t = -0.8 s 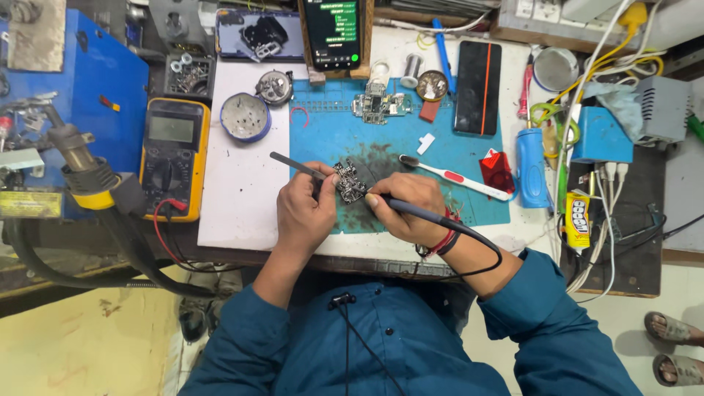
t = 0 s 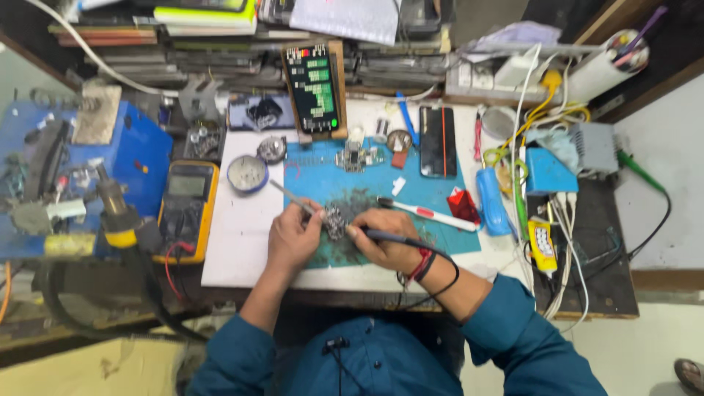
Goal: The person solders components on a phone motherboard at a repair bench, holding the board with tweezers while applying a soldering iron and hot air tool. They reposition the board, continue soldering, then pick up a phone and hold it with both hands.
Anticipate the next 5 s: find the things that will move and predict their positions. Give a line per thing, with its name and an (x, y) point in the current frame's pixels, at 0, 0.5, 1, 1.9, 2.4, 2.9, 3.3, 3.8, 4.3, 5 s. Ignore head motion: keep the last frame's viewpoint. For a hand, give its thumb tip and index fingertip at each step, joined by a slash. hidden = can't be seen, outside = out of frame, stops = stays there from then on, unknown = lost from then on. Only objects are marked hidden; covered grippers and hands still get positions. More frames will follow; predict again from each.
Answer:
grey-handled soldering iron: (385, 235) (385, 236) (389, 237) (377, 196) (342, 147) (377, 163) (375, 203) (389, 239) stops
right hand: (351, 231)/(357, 229) (353, 230)/(358, 230) (353, 230)/(358, 229) (353, 182)/(356, 170) (326, 132)/(336, 119) (357, 153)/(372, 132) (354, 201)/(363, 175) (357, 231)/(360, 228) (351, 231)/(356, 227) (351, 232)/(354, 227)

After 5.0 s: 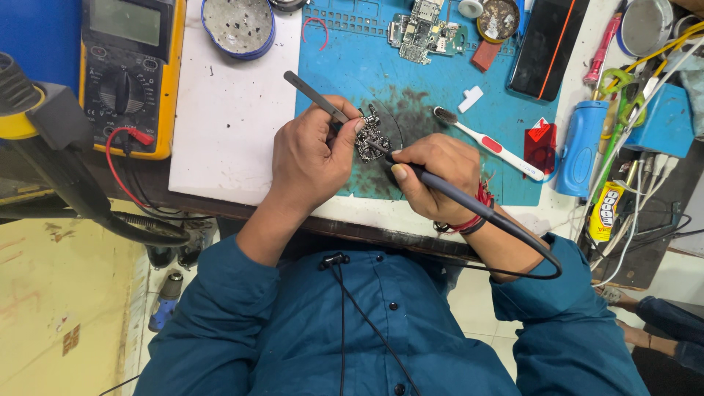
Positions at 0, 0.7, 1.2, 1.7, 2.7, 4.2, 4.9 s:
grey-handled soldering iron: (442, 186) (440, 184) (439, 184) (436, 186) (463, 208) outside outside
metal tweezers: (318, 98) (316, 99) (316, 99) (315, 99) (291, 103) (271, 229) (296, 222)
left hand: (360, 120)/(352, 116) (359, 120)/(351, 116) (358, 120)/(351, 116) (357, 119)/(350, 115) (343, 120)/(335, 114) (303, 253)/(307, 249) (325, 239)/(332, 226)
right hand: (396, 162)/(403, 157) (395, 161)/(402, 155) (395, 161)/(402, 154) (394, 164)/(399, 156) (427, 164)/(433, 164) outside outside

